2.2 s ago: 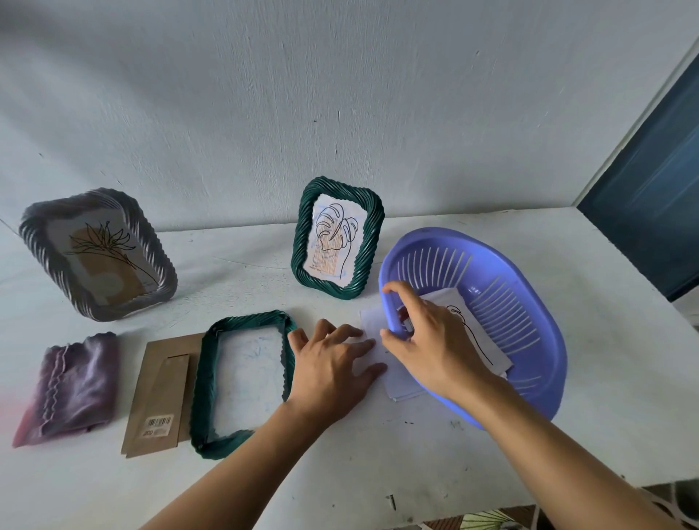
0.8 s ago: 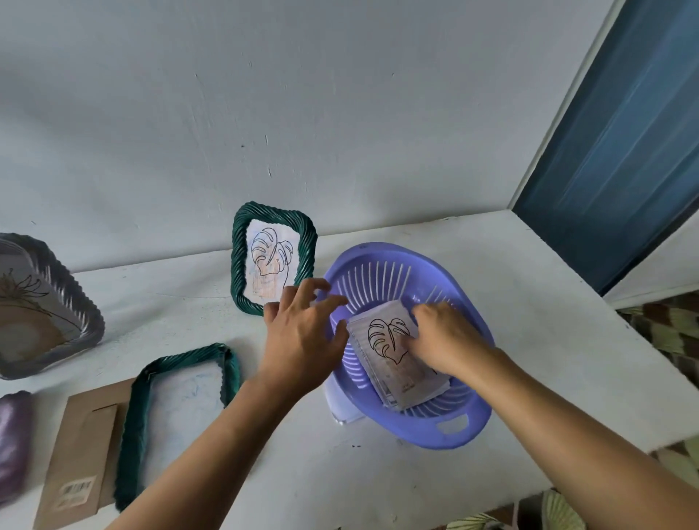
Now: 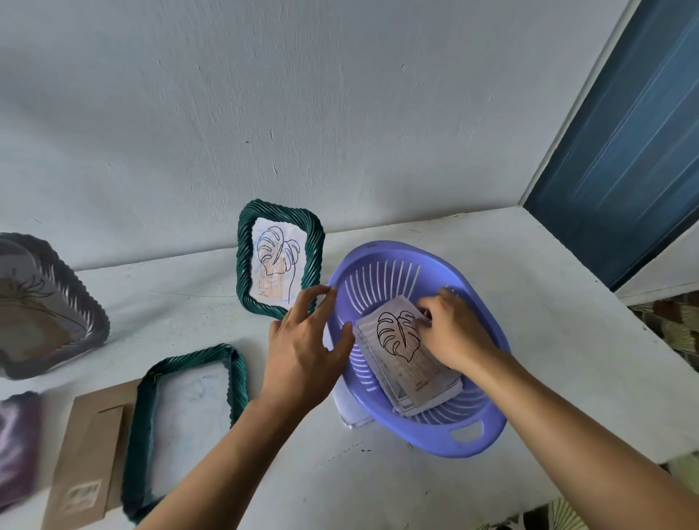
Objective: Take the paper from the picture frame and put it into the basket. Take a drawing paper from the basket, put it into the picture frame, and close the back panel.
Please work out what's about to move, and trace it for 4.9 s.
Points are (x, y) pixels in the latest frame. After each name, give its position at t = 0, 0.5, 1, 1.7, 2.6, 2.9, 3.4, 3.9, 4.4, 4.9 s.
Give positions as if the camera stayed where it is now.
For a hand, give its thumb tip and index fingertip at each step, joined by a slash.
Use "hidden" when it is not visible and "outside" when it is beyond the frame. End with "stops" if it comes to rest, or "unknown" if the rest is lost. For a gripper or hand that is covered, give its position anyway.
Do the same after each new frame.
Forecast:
leaf drawing paper: (403, 346) (375, 304) (217, 339) (183, 420) (192, 425) stops
left hand: (352, 323)/(340, 293) (340, 312)/(342, 298) (209, 323)/(233, 310) (163, 428)/(147, 387) (160, 432)/(169, 399) (165, 430)/(171, 398) (147, 418)/(154, 393) (124, 444)/(104, 402) (107, 441)/(113, 407) (88, 445)/(98, 407)
right hand: (418, 316)/(422, 321) (391, 282)/(385, 281) (227, 329)/(220, 337) (217, 398)/(208, 381) (222, 400)/(225, 383) (224, 397)/(227, 379) (222, 395)/(227, 376) (225, 395)/(229, 377) (222, 424)/(217, 413) (224, 433)/(221, 422)

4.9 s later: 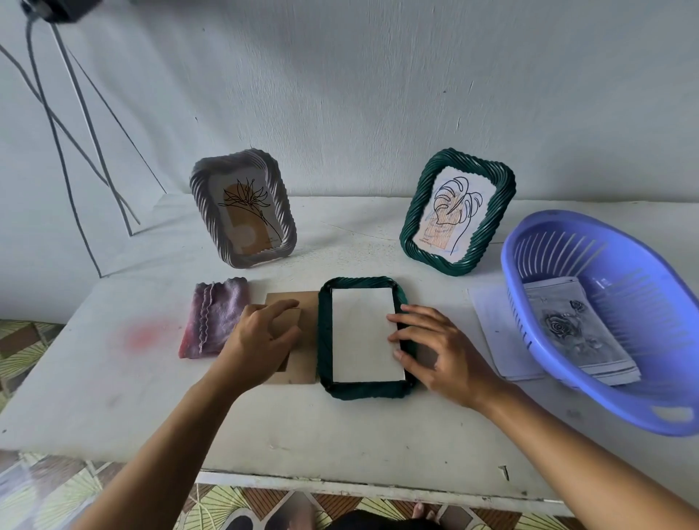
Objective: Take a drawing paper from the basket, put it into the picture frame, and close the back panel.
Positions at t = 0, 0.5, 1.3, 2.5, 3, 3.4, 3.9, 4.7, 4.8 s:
brown cardboard back panel: (294, 337) (286, 316) (367, 334) stops
left hand: (294, 325)/(298, 300) (284, 309)/(284, 283) (375, 325)/(364, 319) (349, 324)/(347, 303) (346, 382)/(334, 330) (348, 382)/(336, 337) (349, 383)/(345, 345) (334, 317)/(335, 304) (338, 309)/(334, 293)
right hand: (396, 348)/(391, 339) (397, 349)/(392, 340) (397, 350)/(393, 338) (406, 342)/(402, 328) (406, 347)/(403, 334) (407, 346)/(403, 349) (410, 365)/(399, 352) (399, 310)/(401, 306) (394, 310)/(397, 296)

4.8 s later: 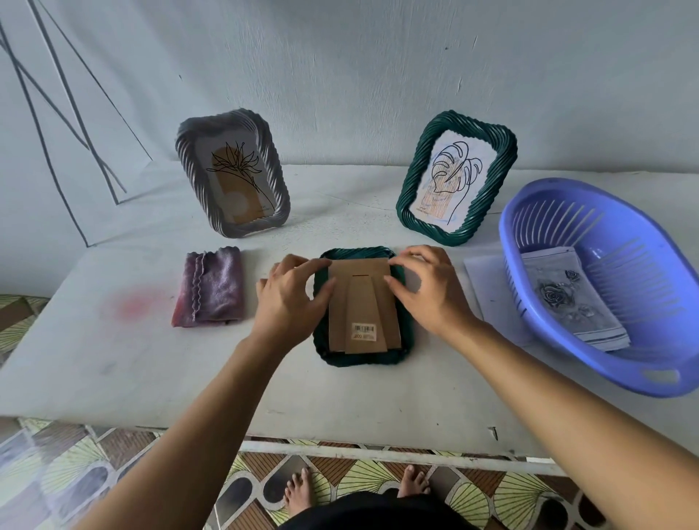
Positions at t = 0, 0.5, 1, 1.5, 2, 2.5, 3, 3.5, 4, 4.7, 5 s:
green woven picture frame: (363, 306) (363, 307) (363, 307) (363, 307) (364, 308) (362, 306) (363, 306) (362, 305) (362, 305) (359, 282) (358, 282)
brown cardboard back panel: (363, 305) (363, 307) (363, 307) (364, 307) (364, 307) (362, 307) (363, 307) (363, 304) (363, 304) (360, 280) (359, 281)
left hand: (333, 278)/(329, 263) (339, 286)/(324, 253) (338, 286)/(328, 256) (339, 284)/(327, 251) (340, 284)/(328, 253) (341, 285)/(333, 250) (339, 284)/(332, 255) (326, 301)/(318, 286) (326, 355)/(321, 343) (330, 319)/(321, 315) (329, 321)/(325, 313)
right hand: (389, 280)/(392, 266) (380, 281)/(388, 250) (382, 281)/(390, 251) (379, 279)/(388, 250) (379, 280)/(387, 250) (377, 281)/(383, 255) (378, 281)/(383, 255) (393, 285)/(394, 263) (395, 343)/(405, 326) (386, 325)/(396, 321) (387, 324)/(396, 321)

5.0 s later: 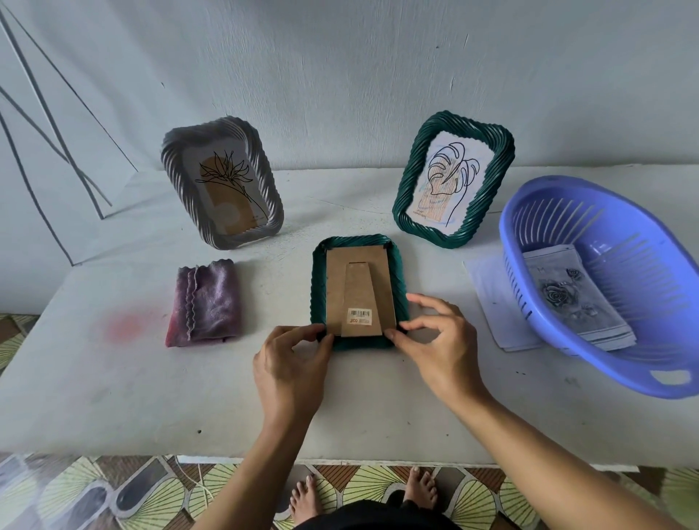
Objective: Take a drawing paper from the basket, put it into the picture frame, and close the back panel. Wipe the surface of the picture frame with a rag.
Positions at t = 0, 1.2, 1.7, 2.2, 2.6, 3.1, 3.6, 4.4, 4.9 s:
green woven picture frame: (358, 292) (355, 293) (355, 294) (358, 294) (362, 292) (345, 274) (319, 314) (343, 316) (343, 316)
leaf drawing paper: hidden hidden hidden hidden hidden hidden (307, 306) (328, 314) (328, 314)
brown cardboard back panel: (359, 291) (356, 292) (356, 293) (361, 292) (366, 287) (336, 302) hidden hidden hidden
left hand: (330, 333)/(325, 325) (332, 339)/(325, 326) (333, 340)/(326, 332) (362, 296)/(361, 278) (374, 295)/(374, 273) (349, 250)/(334, 206) (277, 298)/(283, 275) (209, 298)/(190, 278) (215, 314)/(208, 282)
right hand: (389, 333)/(399, 329) (388, 335)/(395, 326) (388, 336)/(394, 331) (395, 277)/(401, 273) (402, 279)/(401, 267) (387, 234)/(351, 231) (364, 288)/(363, 265) (383, 284)/(378, 264) (379, 284)/(378, 265)

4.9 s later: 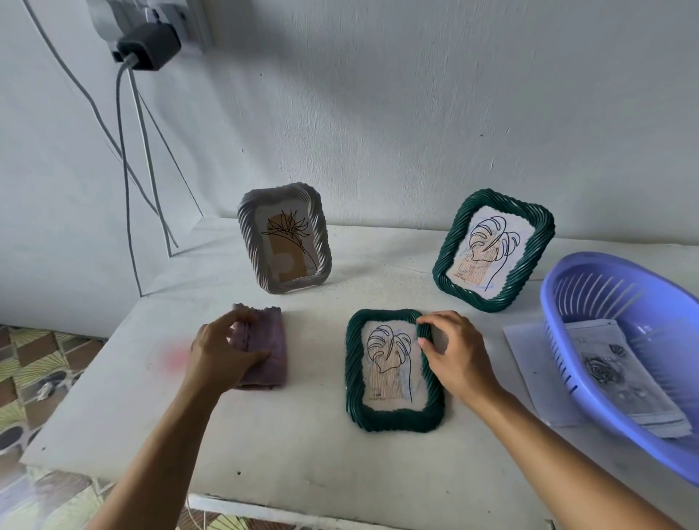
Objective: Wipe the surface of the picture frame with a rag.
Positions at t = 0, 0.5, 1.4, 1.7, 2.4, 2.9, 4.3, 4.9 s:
purple folded rag: (258, 348) (359, 331) (400, 339) (384, 330) (418, 395) (385, 338) (379, 335) (424, 362)
left hand: (265, 355)/(263, 325) (340, 330)/(336, 298) (364, 392)/(356, 338) (371, 406)/(354, 339) stops
right hand: (419, 341)/(419, 322) (387, 317)/(386, 295) (399, 358)/(399, 328) (397, 347)/(387, 326) (441, 387)/(416, 399) (408, 348)/(382, 344) (403, 342)/(376, 337) (433, 356)/(418, 369)

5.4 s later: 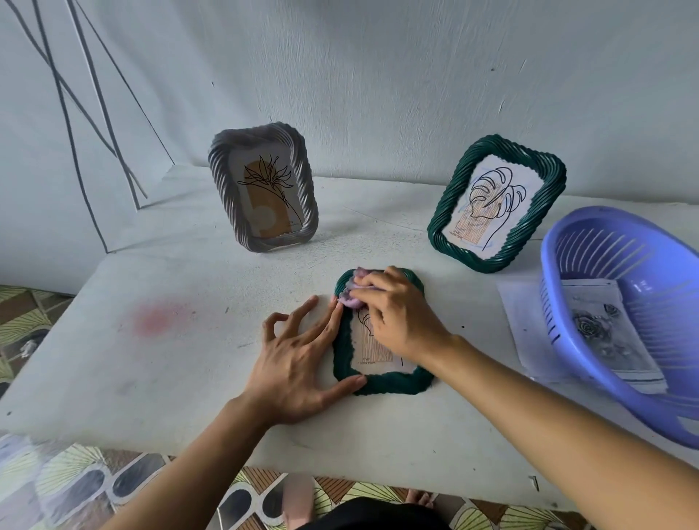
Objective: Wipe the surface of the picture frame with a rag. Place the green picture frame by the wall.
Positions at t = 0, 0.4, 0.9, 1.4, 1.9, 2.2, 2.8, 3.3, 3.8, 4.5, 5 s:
green woven picture frame: (382, 331) (382, 331) (382, 331) (382, 331) (382, 331) (382, 331) (382, 331) (383, 335) (393, 280) (385, 117) (384, 153)
leaf drawing paper: (374, 333) (374, 333) (374, 333) (374, 333) (374, 333) (374, 333) (374, 333) (386, 337) (407, 273) (392, 87) (391, 125)
purple folded rag: (355, 291) (373, 359) (412, 320) (358, 300) (253, 298) (251, 301) (247, 302) (235, 298) stops
left hand: (363, 374)/(342, 297) (363, 377)/(339, 298) (366, 344)/(353, 305) (365, 293)/(364, 278) (250, 289)/(238, 266) (241, 306)/(235, 267) (249, 333)/(261, 301) (339, 322)/(331, 296) (352, 288)/(334, 238) (350, 147)/(336, 103) (345, 188)/(342, 145)
right hand: (376, 300)/(352, 295) (393, 358)/(372, 372) (418, 318)/(402, 300) (386, 287)/(382, 264) (403, 303)/(404, 279) (406, 310)/(406, 289) (412, 306)/(426, 294) (415, 303)/(420, 299) (429, 258)/(440, 228) (422, 118)/(430, 94) (415, 163)/(424, 145)

